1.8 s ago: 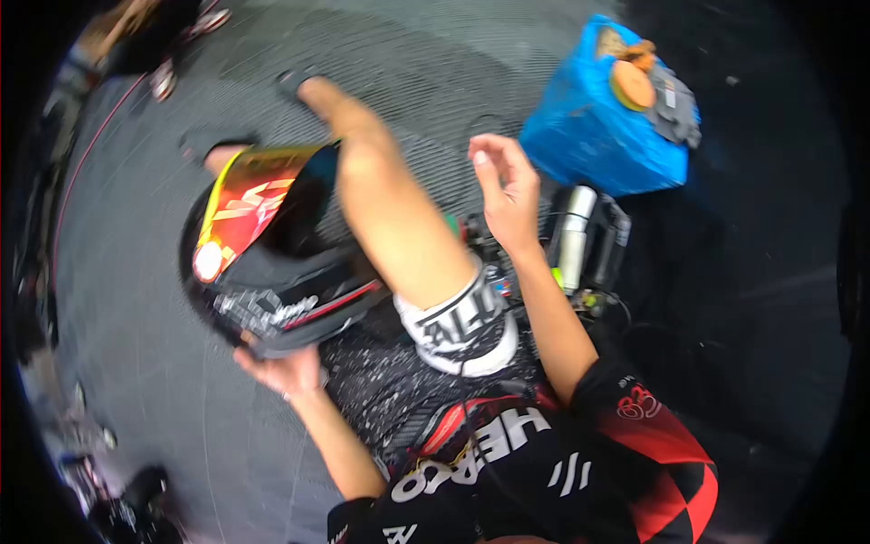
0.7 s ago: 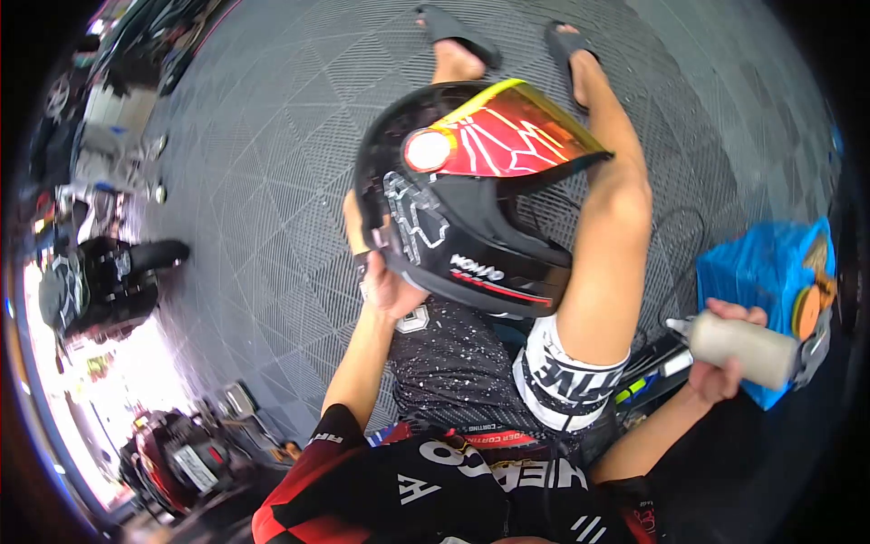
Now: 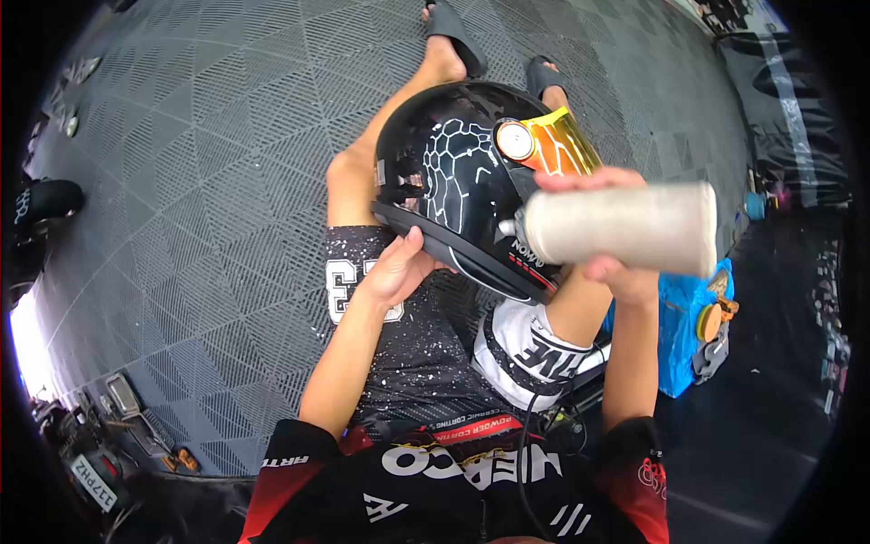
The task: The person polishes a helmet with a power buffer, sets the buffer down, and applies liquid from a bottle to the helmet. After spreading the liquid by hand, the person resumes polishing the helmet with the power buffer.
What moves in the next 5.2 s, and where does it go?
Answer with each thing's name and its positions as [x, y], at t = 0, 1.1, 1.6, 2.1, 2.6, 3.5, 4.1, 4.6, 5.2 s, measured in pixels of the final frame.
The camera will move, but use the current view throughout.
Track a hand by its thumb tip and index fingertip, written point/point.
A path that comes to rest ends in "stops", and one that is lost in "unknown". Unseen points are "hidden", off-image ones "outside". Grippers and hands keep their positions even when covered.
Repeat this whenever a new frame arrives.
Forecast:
black helmet with orange visor: [476, 188] [474, 191] [463, 185] [494, 191] [467, 194] [503, 193] [535, 213] [526, 210] [547, 225]
white squeeze bottle of polish: [614, 227] [622, 361] [593, 385] [706, 278] [639, 164] [584, 377] [619, 386] [573, 382] [576, 369]
left hand: [408, 220]/[451, 217] [364, 221]/[397, 194] [382, 219]/[408, 200] [418, 223]/[455, 198] [414, 221]/[451, 199] [413, 211]/[461, 191] [456, 240]/[485, 198] [442, 234]/[480, 198] [489, 307]/[513, 246]
right hand: [576, 271]/[588, 165] [634, 350]/[622, 351] [604, 383]/[592, 373] [677, 278]/[712, 208] [582, 201]/[580, 144] [591, 368]/[578, 369] [632, 394]/[621, 378] [586, 380]/[575, 373] [580, 369]/[568, 377]

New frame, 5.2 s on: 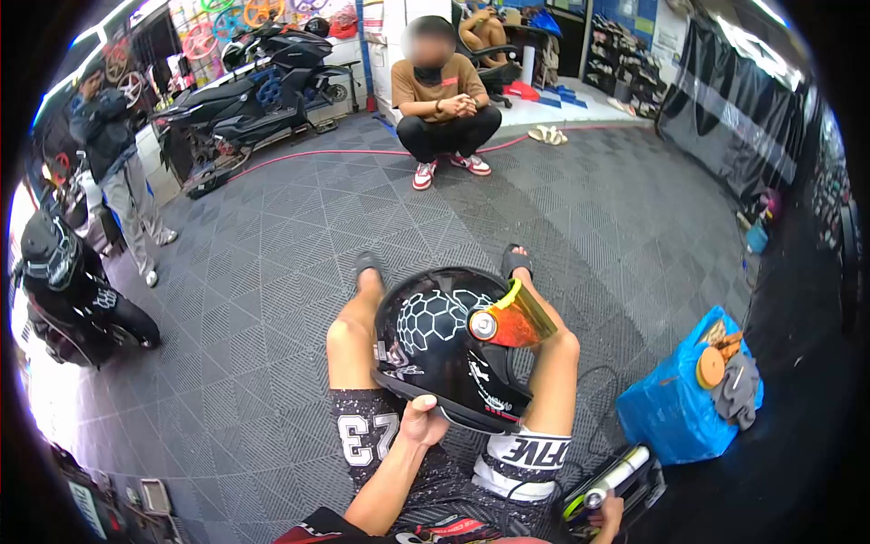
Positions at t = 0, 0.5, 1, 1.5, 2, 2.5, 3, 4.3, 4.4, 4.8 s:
black helmet with orange visor: [459, 347] [446, 339] [455, 300] [504, 301] [414, 327] [424, 330] [420, 327] [410, 334] stops
white squeeze bottle of polish: [608, 486] [611, 482] [611, 482] [611, 482] [611, 482] [633, 446] [602, 252] [610, 484] stops
left hand: [430, 397]/[448, 367] [395, 398]/[429, 358] [413, 347]/[440, 316] [378, 229]/[389, 198] [380, 213]/[406, 226] [368, 219]/[401, 234] [391, 197]/[420, 229] [395, 228]/[412, 241] stops
right hand: [611, 484]/[603, 497] [572, 411]/[545, 389] [570, 350]/[530, 355] [543, 342]/[509, 361] [598, 416]/[599, 412] [645, 445]/[629, 445] [640, 262]/[577, 238] [598, 487]/[597, 500] [599, 486]/[604, 497] [616, 351]/[620, 324]

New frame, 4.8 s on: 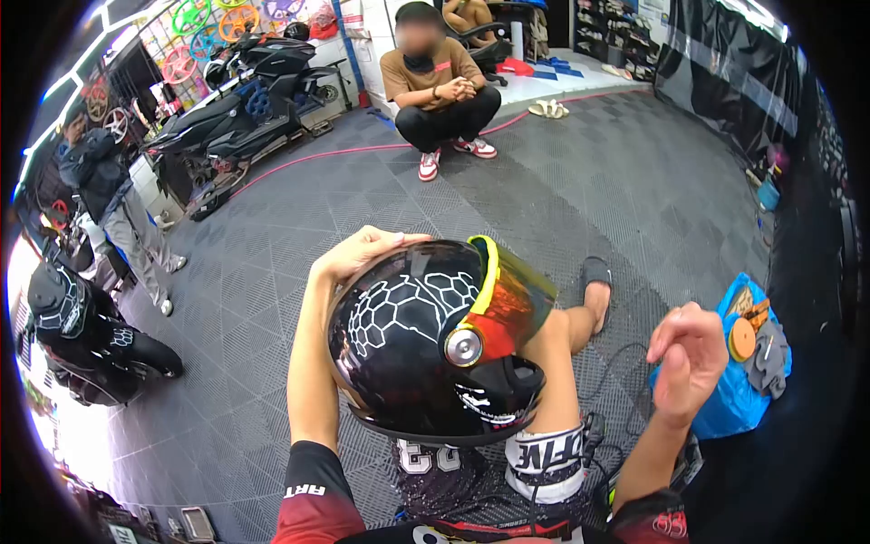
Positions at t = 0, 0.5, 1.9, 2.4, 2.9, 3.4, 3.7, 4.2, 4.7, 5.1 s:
black helmet with orange visor: [435, 340] [455, 344] [431, 338] [433, 333] [446, 323] [479, 325] [483, 340] [476, 325] [477, 331] [482, 334]
left hand: [405, 234]/[426, 240] [422, 239]/[439, 247] [389, 228]/[405, 241] [392, 226]/[411, 246] [333, 282]/[365, 285] [392, 249]/[423, 256] [408, 265]/[430, 270] [387, 262]/[414, 264] [389, 268]/[420, 270] [395, 276]/[416, 281]
right hand: [660, 356]/[661, 323] [568, 368]/[521, 376] [593, 422]/[593, 403] [605, 375]/[602, 368] [585, 341]/[531, 355] [574, 393]/[526, 380] [555, 409]/[524, 393] [526, 394]/[518, 373] [536, 399]/[521, 379] [598, 372]/[540, 373]

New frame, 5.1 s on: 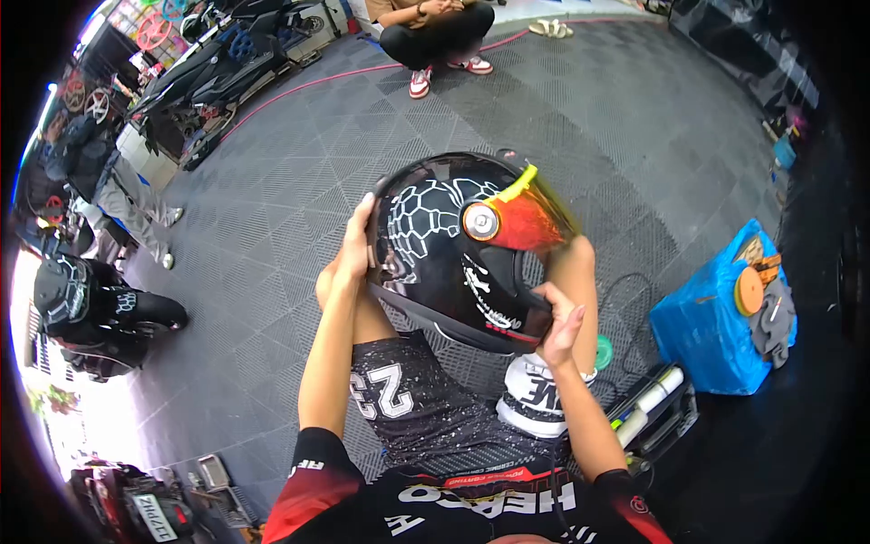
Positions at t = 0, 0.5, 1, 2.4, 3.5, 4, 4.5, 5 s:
black helmet with orange visor: [465, 252] [464, 279] [465, 279] [453, 275] stops
power buffer with green pad: [602, 355] hidden hidden [643, 308] [536, 280] [605, 310] [589, 318] [557, 308]
left hand: [365, 192]/[391, 196] [360, 283]/[376, 274] [394, 285]/[395, 266] [655, 357]/[631, 321] [552, 339]/[562, 288] [582, 362]/[606, 320] [588, 353]/[598, 323] [561, 357]/[569, 322]
right hand: [589, 302]/[527, 297] [580, 259]/[538, 293] [571, 257]/[534, 287] [616, 378]/[654, 341] [538, 383]/[561, 322] [579, 415]/[600, 358] [573, 407]/[585, 383] [565, 392]/[580, 358]

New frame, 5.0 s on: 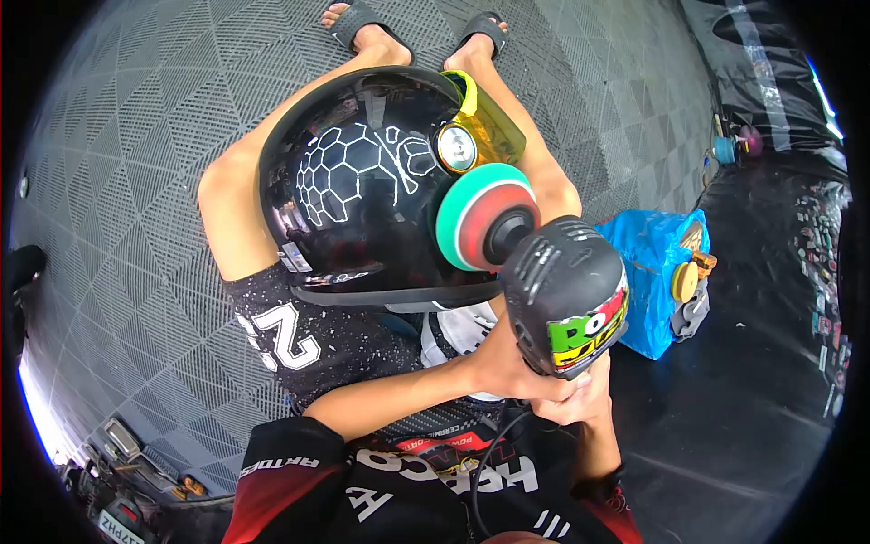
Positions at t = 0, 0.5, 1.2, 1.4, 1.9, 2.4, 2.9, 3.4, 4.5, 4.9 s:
power buffer with green pad: [555, 288] [551, 295] [557, 299] [562, 296] [557, 304] [545, 297] [542, 271] [533, 254] [528, 243] [534, 233]
left hand: [574, 381]/[587, 333] [566, 387]/[584, 345] [575, 371]/[586, 319] [578, 367]/[586, 311] [556, 397]/[576, 320] [536, 406]/[561, 334] [538, 390]/[566, 323] [531, 392]/[567, 287] [529, 376]/[563, 287] [533, 363]/[569, 296]
right hand: [537, 381]/[559, 345] [546, 383]/[557, 343] [540, 380]/[553, 335] [531, 383]/[548, 341] [526, 399]/[546, 353] [514, 400]/[542, 368] [510, 400]/[556, 353] [508, 390]/[562, 351] [503, 392]/[571, 328] [503, 389]/[580, 316]

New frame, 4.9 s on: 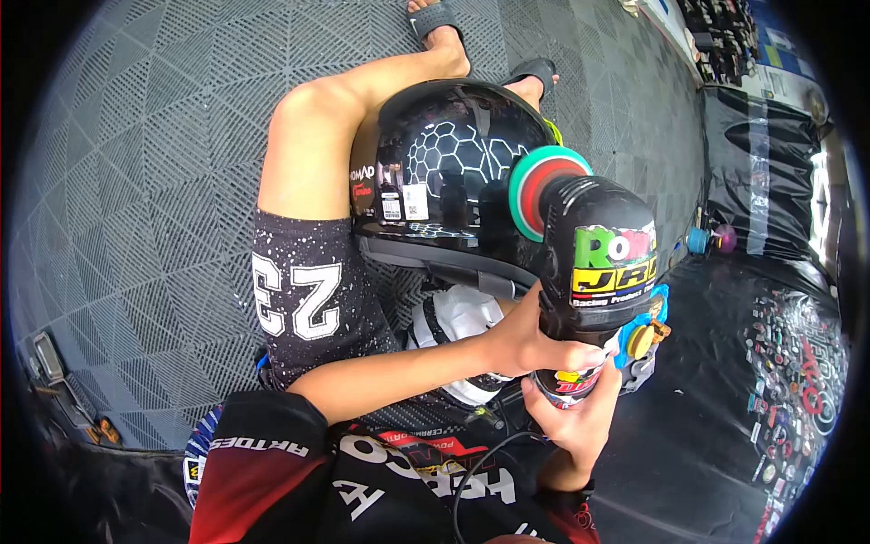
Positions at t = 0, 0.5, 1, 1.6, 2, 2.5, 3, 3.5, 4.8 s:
power buffer with green pad: [591, 265] [555, 253] [588, 289] [548, 230] [578, 290] [576, 324] [582, 304] [593, 295] [599, 299]
left hand: [597, 355]/[619, 314] [570, 366]/[597, 321] [599, 370]/[613, 344] [567, 329]/[599, 286] [593, 362]/[601, 339] [603, 386]/[606, 362] [611, 368]/[617, 328] [628, 365]/[631, 322] [624, 362]/[629, 332]
right hand: [520, 388]/[594, 338] [514, 382]/[568, 337] [530, 399]/[581, 352] [520, 378]/[577, 311] [541, 406]/[566, 357] [558, 421]/[569, 355] [588, 398]/[594, 325] [600, 400]/[598, 333] [591, 399]/[594, 340]

